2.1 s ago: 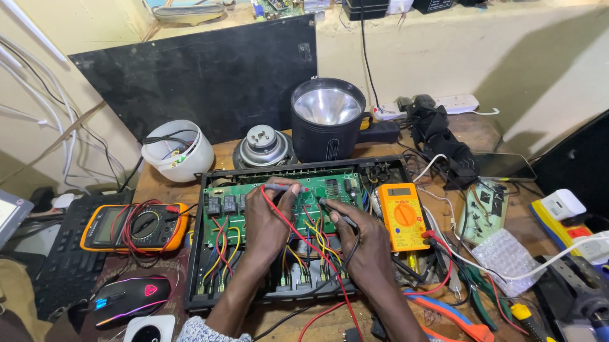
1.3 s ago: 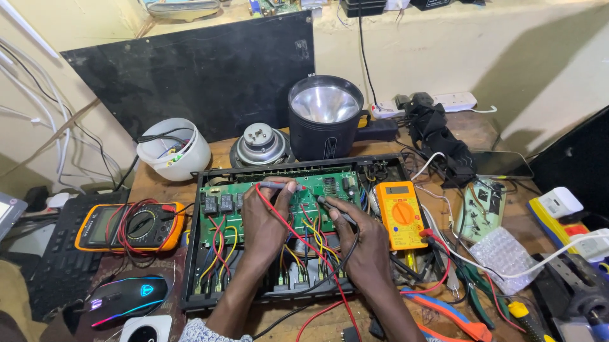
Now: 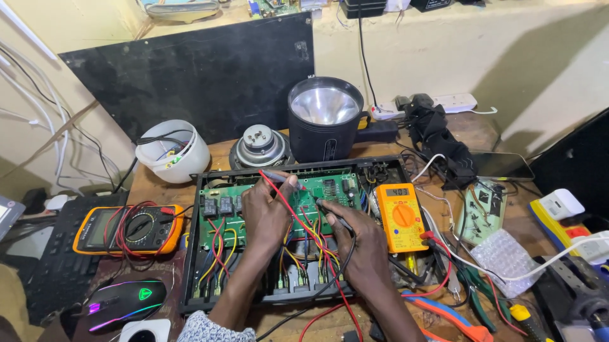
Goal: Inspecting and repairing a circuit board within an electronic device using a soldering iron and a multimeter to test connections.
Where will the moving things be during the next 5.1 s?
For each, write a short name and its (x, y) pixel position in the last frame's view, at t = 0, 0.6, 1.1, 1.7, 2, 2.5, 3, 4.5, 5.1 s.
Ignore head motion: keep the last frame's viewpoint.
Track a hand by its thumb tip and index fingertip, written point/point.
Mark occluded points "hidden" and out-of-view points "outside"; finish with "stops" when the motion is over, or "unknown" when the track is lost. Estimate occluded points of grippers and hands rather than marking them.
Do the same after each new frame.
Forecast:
red-lead multimeter probe: (281, 179) (285, 184) (288, 192) (262, 186) (260, 180) stops
black-lead multimeter probe: (337, 218) (337, 219) (335, 221) (310, 222) stops
left hand: (294, 175)/(298, 185) (298, 184)/(301, 190) (301, 192)/(305, 194) (269, 185)/(275, 190) (269, 182)/(271, 192) (269, 177)/(271, 186) stops
right hand: (330, 216)/(319, 200) (328, 216)/(318, 200) (323, 217)/(314, 202) (301, 219)/(292, 202) (298, 220)/(288, 204) stops

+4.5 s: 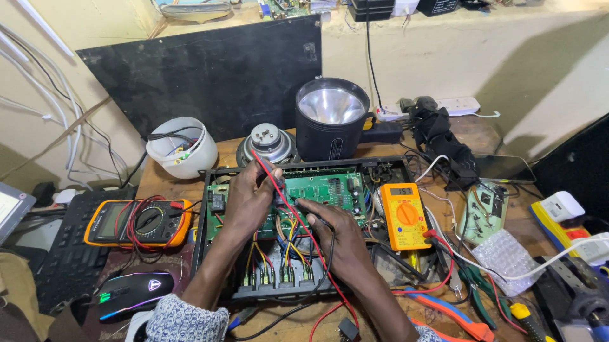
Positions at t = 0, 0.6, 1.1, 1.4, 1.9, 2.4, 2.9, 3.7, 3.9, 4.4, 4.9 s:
red-lead multimeter probe: (270, 170) (272, 172) (270, 168) (271, 168) (270, 167) (256, 175) (305, 177) stops
black-lead multimeter probe: (317, 218) (316, 218) (316, 217) (316, 217) (316, 217) (353, 222) (353, 215) stops
left hand: (279, 169)/(278, 178) (281, 168)/(280, 177) (279, 168)/(281, 172) (280, 167)/(279, 177) (280, 169)/(282, 166) (270, 172)/(276, 171) (320, 176)/(324, 181) stops
right hand: (309, 215)/(297, 200) (310, 215)/(296, 200) (309, 214)/(295, 200) (309, 215)/(295, 201) (308, 217)/(296, 201) (338, 215)/(334, 198) (343, 209)/(339, 194) stops

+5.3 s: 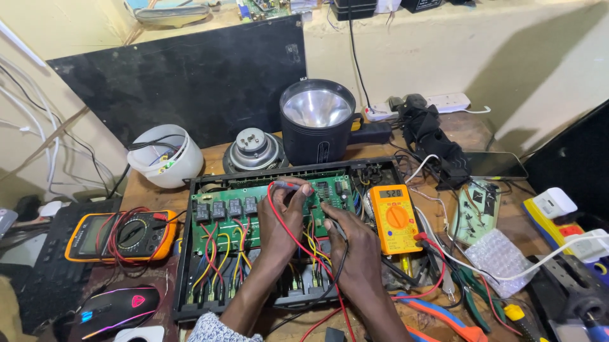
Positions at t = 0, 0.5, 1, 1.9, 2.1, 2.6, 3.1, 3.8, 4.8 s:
red-lead multimeter probe: (288, 185) (269, 212) (346, 273) hidden hidden hidden hidden hidden hidden
black-lead multimeter probe: (337, 227) (351, 232) (338, 269) hidden hidden hidden hidden hidden hidden
large green circuit board: (273, 212) (273, 212) (273, 212) (277, 211) (278, 207) (275, 219) (282, 271) (280, 266) (275, 210)
left hand: (308, 185)/(309, 193) (285, 210)/(294, 208) (319, 315)/(322, 301) (252, 210)/(239, 182) (250, 209)/(237, 180) (250, 245)/(230, 229) (256, 317)/(238, 315) (244, 320)/(232, 309) (185, 218)/(193, 222)
right hand: (326, 219)/(320, 203) (333, 224)/(324, 206) (339, 298)/(330, 278) (458, 286)/(458, 244) (468, 289)/(459, 246) (468, 297)/(458, 243) (451, 262)/(446, 238) (370, 260)/(363, 236) (362, 182)/(357, 204)

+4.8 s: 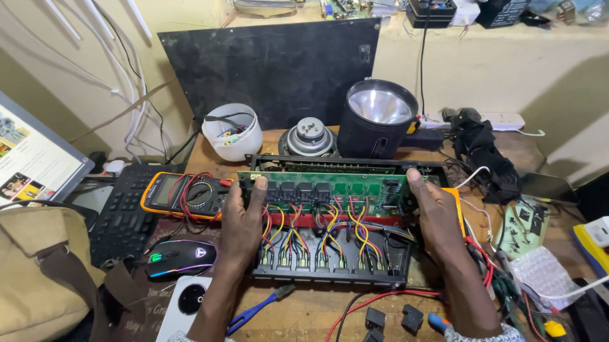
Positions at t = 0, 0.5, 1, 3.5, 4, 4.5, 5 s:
large green circuit board: (328, 193) (342, 224) (336, 243) (336, 258) (336, 253) (332, 249) (329, 249)
blue and grey soldering iron: hidden hidden hidden (606, 331) (407, 205) (388, 212) (381, 224)
left hand: (260, 182)/(259, 190) (241, 229)/(263, 211) (252, 272)/(237, 220) (258, 289)/(237, 242) (253, 285)/(237, 235) (275, 214)/(243, 220) (274, 214)/(246, 219)
right hand: (413, 180)/(404, 201) (432, 233)/(407, 212) (420, 269)/(415, 229) (542, 340)/(544, 313) (395, 229)/(411, 222) (375, 230)/(390, 236) (347, 261)/(381, 219)

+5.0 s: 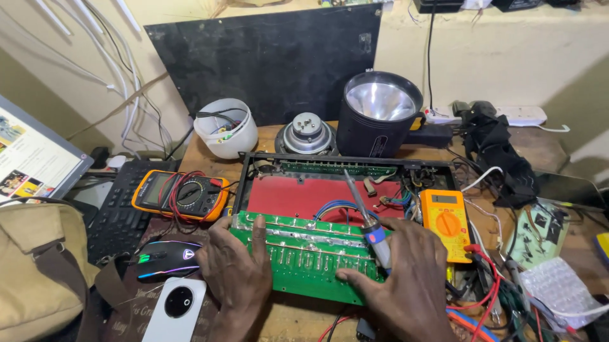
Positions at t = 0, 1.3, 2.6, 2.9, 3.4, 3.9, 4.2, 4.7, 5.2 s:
large green circuit board: (319, 259) (316, 244) (317, 220) (321, 252) (323, 259) stops
blue and grey soldering iron: (375, 236) (385, 243) (367, 207) (380, 265) (395, 277) (451, 255) (442, 257) (400, 302) (393, 306)
blue toothbrush: hidden (233, 332) (295, 310) (291, 322) (284, 275) (280, 278) (280, 277) (280, 272) (278, 271)
left hand: (260, 221)/(233, 224) (245, 336)/(231, 321) (297, 324)/(301, 306) (282, 337)/(292, 306) (284, 291)/(300, 290) (284, 293)/(299, 290) (283, 293)/(298, 290) (279, 289)/(297, 283) (280, 288)/(296, 277)
right hand: (339, 272)/(378, 227) (353, 264)/(369, 243) (346, 231)/(335, 214) (350, 284)/(340, 260) (372, 303)/(359, 274) (456, 292)/(462, 270) (459, 317)/(458, 268) (411, 304)/(412, 296) (403, 309)/(405, 302)

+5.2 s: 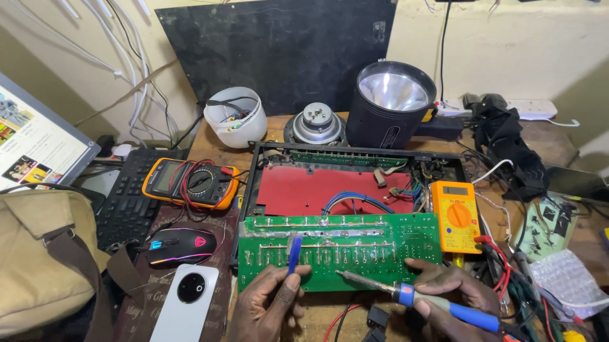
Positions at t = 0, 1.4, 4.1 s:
blue toothbrush: (293, 259) (303, 279) (322, 317)
left hand: (295, 277)/(310, 266) (294, 300)/(294, 273) (305, 329)/(328, 318)
right hand: (418, 299)/(420, 292) (418, 311)/(417, 301) (424, 295)/(427, 284)

